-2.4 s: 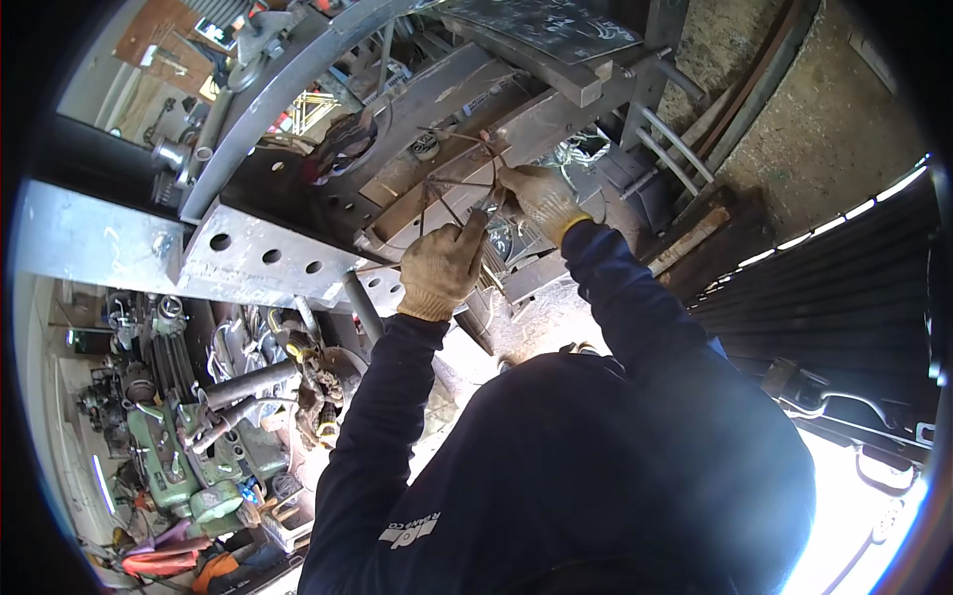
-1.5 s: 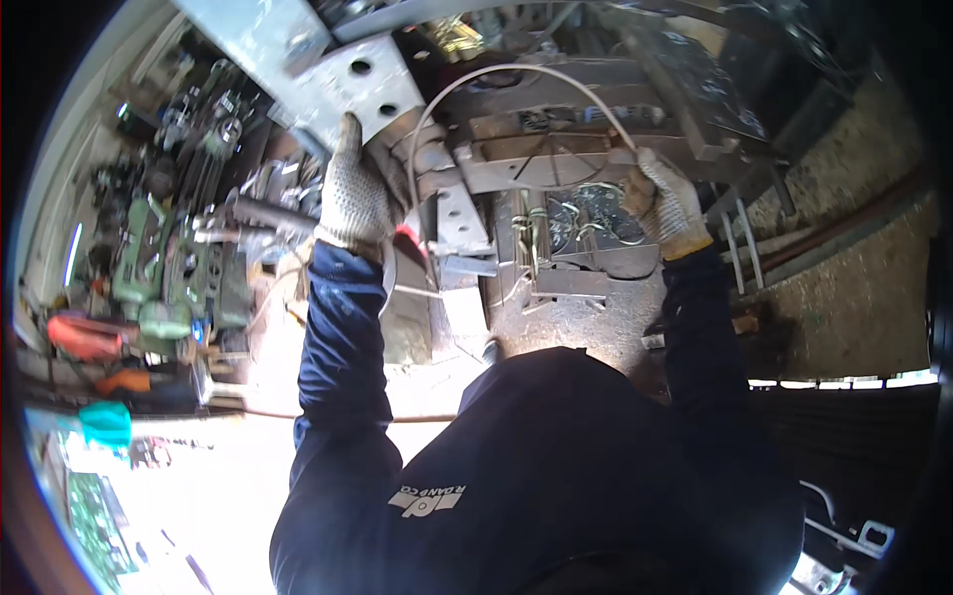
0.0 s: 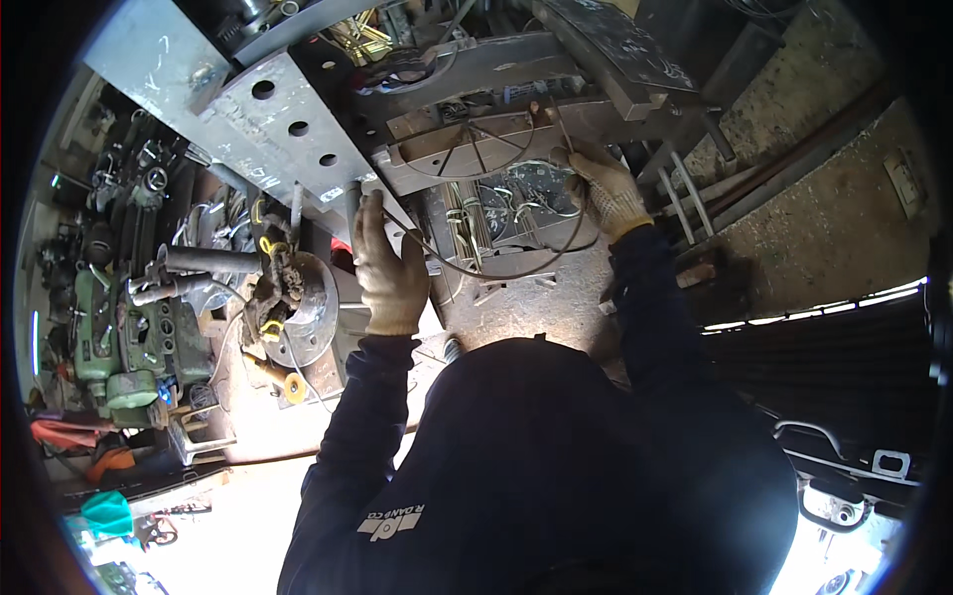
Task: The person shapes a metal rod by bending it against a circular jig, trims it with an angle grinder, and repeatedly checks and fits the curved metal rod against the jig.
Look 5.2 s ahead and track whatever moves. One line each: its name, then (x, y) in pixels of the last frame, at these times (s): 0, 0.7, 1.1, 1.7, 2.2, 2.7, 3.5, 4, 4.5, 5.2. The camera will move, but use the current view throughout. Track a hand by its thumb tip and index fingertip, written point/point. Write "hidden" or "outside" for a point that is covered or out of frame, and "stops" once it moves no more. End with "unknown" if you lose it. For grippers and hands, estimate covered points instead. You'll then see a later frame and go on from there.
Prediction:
thin metal rod: (506, 278) (485, 277) (497, 239) (489, 227) (497, 218) (494, 210) (488, 204) (474, 205) (479, 206) (473, 191)
left hand: (409, 235)/(380, 194) (391, 209)/(390, 184) (390, 117)/(402, 83) (389, 185)/(389, 159) (424, 196)/(419, 183) (414, 189)/(414, 177) (401, 173)/(404, 162) (409, 176)/(409, 172) (421, 181)/(426, 176) (411, 149)/(418, 142)
right hand: (574, 156)/(566, 148) (555, 163)/(552, 150) (518, 258)/(521, 209) (542, 221)/(539, 203) (552, 198)/(548, 185) (541, 193)/(537, 180) (566, 143)/(541, 151) (547, 139)/(522, 141) (548, 143)/(522, 144) (548, 146)/(529, 145)

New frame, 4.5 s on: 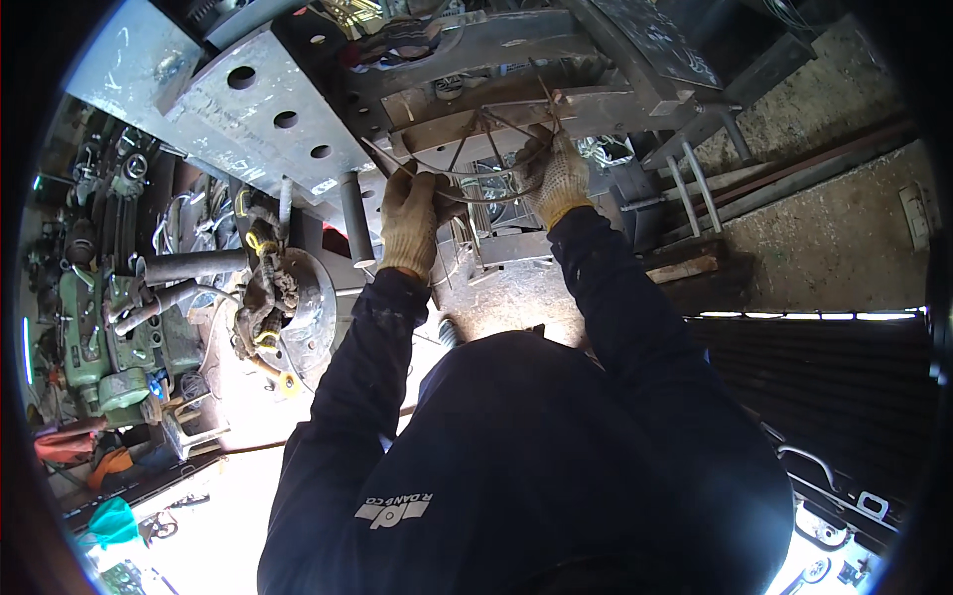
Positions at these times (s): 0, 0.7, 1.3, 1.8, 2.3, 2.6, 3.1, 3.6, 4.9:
thin metal rod: (491, 201) (485, 185) (492, 171) (483, 168) (482, 171) (487, 180) (505, 216) (540, 240) (404, 115)
left hand: (429, 174)/(433, 167) (417, 138)/(424, 128) (416, 111)/(419, 103) (401, 104)/(409, 94) (404, 112)/(414, 105) (402, 136)/(410, 130) (415, 175)/(416, 154) (384, 222)/(392, 193) (240, 294)/(297, 279)
right hand: (566, 132)/(537, 132) (566, 136)/(546, 134) (562, 152)/(531, 139) (547, 147)/(527, 140) (545, 145)/(526, 144) (539, 149)/(526, 158) (579, 170)/(558, 166) (611, 185)/(624, 123) (630, 167)/(545, 173)

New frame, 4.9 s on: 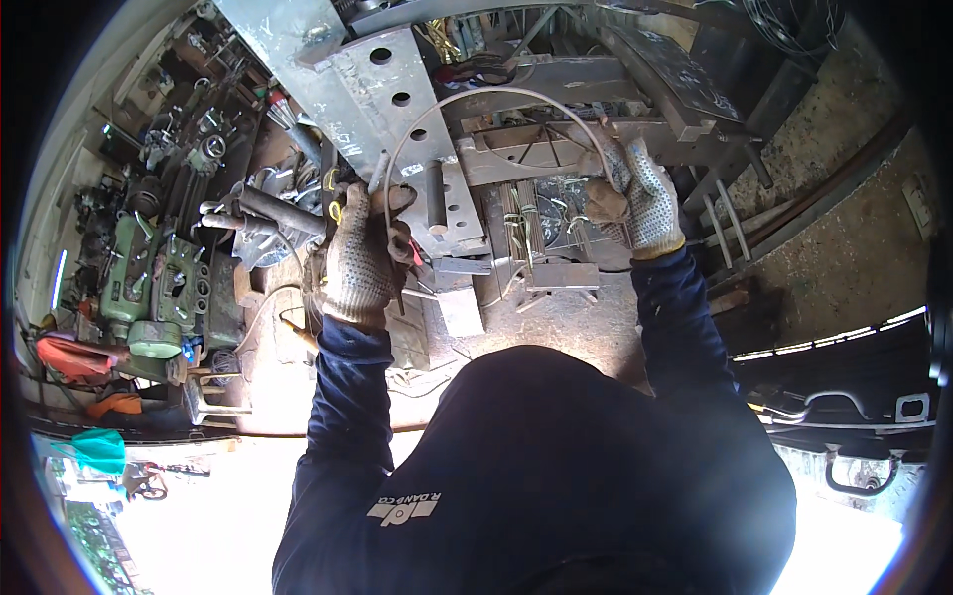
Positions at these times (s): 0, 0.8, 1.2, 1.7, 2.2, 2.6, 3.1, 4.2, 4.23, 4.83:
thin metal rod: (499, 89) (390, 147) (327, 426) (303, 444) (282, 323) (306, 286) (322, 277) hidden hidden hidden
left hand: (349, 191)/(395, 196) (322, 268)/(349, 258) (316, 413)/(322, 398) (292, 445)/(308, 428) (295, 405)/(298, 395) (307, 373)/(309, 366) (325, 328)/(328, 331) (368, 442)/(370, 448) (388, 458)/(392, 465) (507, 295)/(493, 293)
right hand: (643, 140)/(586, 142) (531, 161)/(502, 178) (403, 353)/(376, 356) (347, 381)/(340, 378) (312, 322)/(317, 331) (317, 334)/(324, 335) (415, 318)/(427, 318) (524, 355)/(532, 351) (525, 357)/(532, 353) (621, 421)/(619, 422)

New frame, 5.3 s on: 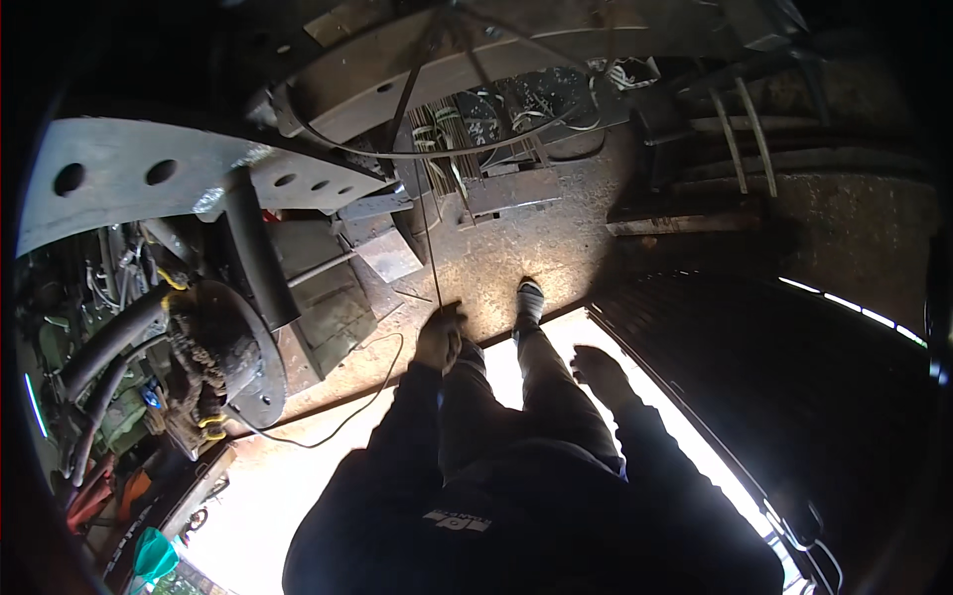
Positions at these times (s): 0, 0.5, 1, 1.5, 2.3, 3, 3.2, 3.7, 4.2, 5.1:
thin metal rod: (430, 253) (620, 235) (672, 189) (672, 194) (690, 265) (700, 275) (701, 283) (704, 284) (687, 271) (618, 260)
left hand: (456, 315)/(460, 303) (491, 399)/(490, 361) (392, 87)/(378, 25) (386, 13)/(365, 18) (361, 20)/(336, 15) (379, 5)/(349, 24) (371, 3)/(342, 18) (379, 7)/(348, 14) (381, 10)/(355, 18) (390, 12)/(360, 16)
right hand: (578, 358)/(573, 349) (579, 297)/(579, 259) (676, 215)/(674, 179) (669, 211)/(657, 180) (709, 244)/(657, 186) (692, 239)/(672, 183) (689, 262)/(677, 197) (700, 271)/(669, 214) (711, 270)/(652, 223) (612, 236)/(575, 201)

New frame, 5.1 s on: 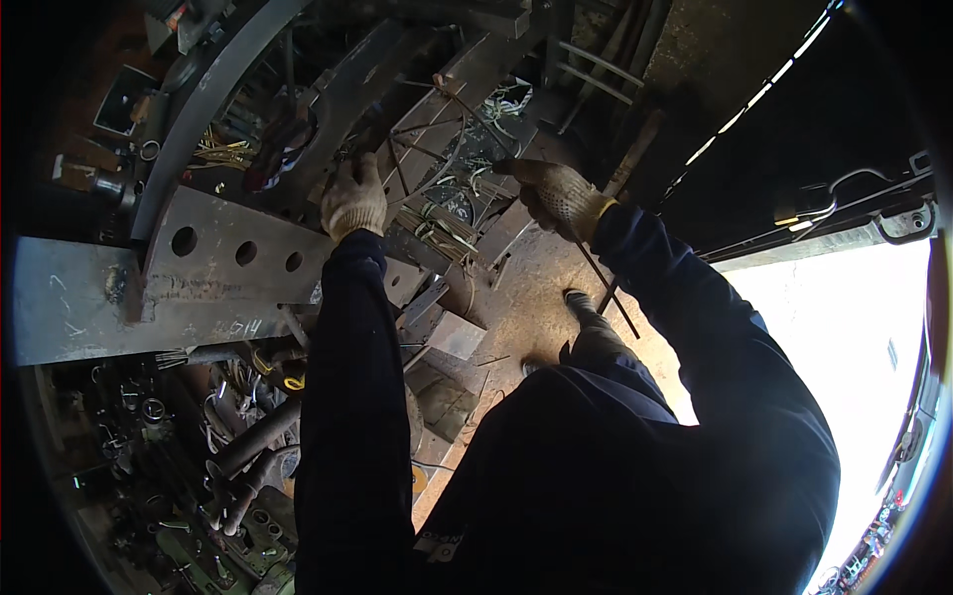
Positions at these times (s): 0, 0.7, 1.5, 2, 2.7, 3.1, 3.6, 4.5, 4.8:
thin metal rod: (530, 178) (498, 161) (486, 151) (469, 149) (471, 129) (469, 133) (462, 109) (452, 101) (453, 100)
right hand: (512, 169)/(496, 173) (498, 192)/(484, 174) (466, 149)/(456, 153) (460, 182)/(452, 167) (486, 155)/(465, 168) (449, 181)/(442, 188) (486, 137)/(458, 159) (471, 128)/(455, 148) (459, 153)/(440, 172)

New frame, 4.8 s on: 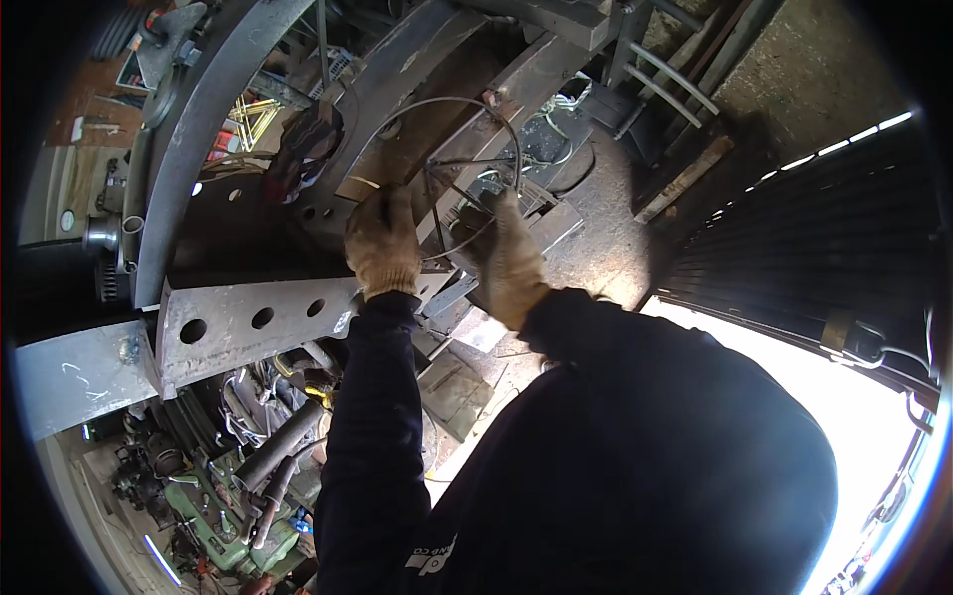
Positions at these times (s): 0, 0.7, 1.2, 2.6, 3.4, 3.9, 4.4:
thin metal rod: (503, 120) (491, 114) (498, 122) (549, 259) (524, 258) (525, 253) (518, 252)
left hand: (398, 190)/(392, 192) (396, 194)/(391, 193) (413, 201)/(389, 185) (553, 275)/(544, 263) (524, 264)/(501, 277) (525, 268)/(503, 282) (520, 269)/(495, 278)
right hand: (504, 193)/(481, 203) (515, 167)/(492, 180) (508, 212)/(506, 203) (567, 178)/(552, 192) (540, 187)/(528, 203) (549, 164)/(529, 187) (550, 121)/(504, 155)

